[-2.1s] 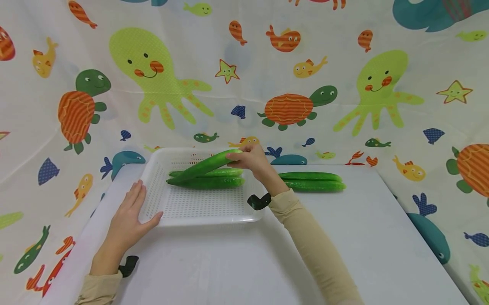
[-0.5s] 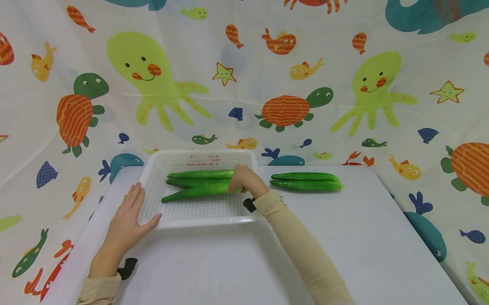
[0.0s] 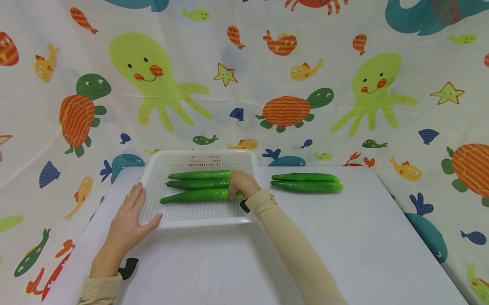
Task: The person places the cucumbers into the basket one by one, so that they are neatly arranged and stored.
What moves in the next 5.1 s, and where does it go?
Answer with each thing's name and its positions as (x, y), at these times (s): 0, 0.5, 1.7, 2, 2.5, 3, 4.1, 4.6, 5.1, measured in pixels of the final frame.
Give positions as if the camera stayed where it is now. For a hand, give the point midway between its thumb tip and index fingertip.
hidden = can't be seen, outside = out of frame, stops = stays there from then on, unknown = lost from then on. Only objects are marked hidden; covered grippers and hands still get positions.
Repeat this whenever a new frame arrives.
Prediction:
green cucumber: (201, 196) (201, 196) (204, 206) stops
green cucumber: (307, 186) (307, 186) (307, 186) (307, 186) (307, 186) (307, 186) (311, 191) (312, 196) (312, 195)
right hand: (228, 190) (228, 193) (247, 179) (273, 174) (330, 166) (345, 175) (342, 187) (337, 191) (333, 196)

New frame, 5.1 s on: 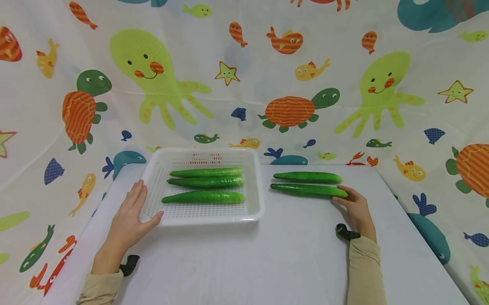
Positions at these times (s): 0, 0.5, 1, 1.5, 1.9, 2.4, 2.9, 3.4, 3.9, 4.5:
green cucumber: (309, 190) (308, 190) (308, 189) (312, 185) (316, 179) (314, 174) (304, 171) (286, 168) (264, 162) (228, 167)
right hand: (332, 193) (331, 194) (332, 191) (338, 189) (344, 185) (344, 180) (336, 176) (319, 168) (296, 159) (257, 153)

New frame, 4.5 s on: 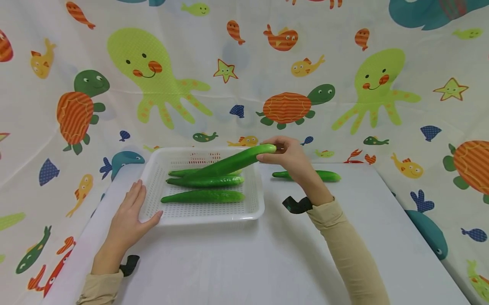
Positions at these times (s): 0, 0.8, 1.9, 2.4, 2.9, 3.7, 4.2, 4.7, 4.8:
green cucumber: (228, 165) (205, 186) (201, 199) (200, 205) (200, 203) (203, 213) stops
right hand: (256, 152) (218, 169) (223, 193) (225, 197) (227, 197) (229, 195) (234, 184) (270, 172) (282, 169)

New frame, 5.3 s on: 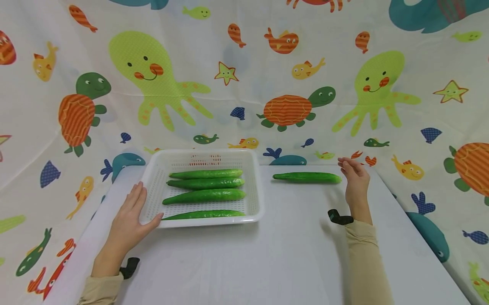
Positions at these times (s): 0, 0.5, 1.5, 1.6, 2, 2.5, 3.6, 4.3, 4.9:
green cucumber: (307, 177) (307, 177) (308, 176) (308, 176) (307, 175) (308, 176) (311, 170) (304, 153) (275, 146)
right hand: (340, 160) (338, 172) (328, 179) (327, 179) (327, 179) (328, 179) (332, 171) (329, 151) (302, 142)

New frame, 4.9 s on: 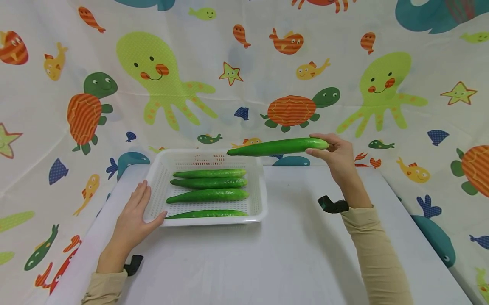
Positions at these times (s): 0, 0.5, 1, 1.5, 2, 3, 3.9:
green cucumber: (278, 147) (239, 156) (212, 172) (206, 184) (204, 189) (204, 203) (203, 204)
right hand: (306, 142) (262, 143) (227, 156) (216, 166) (217, 174) (229, 196) (232, 201)

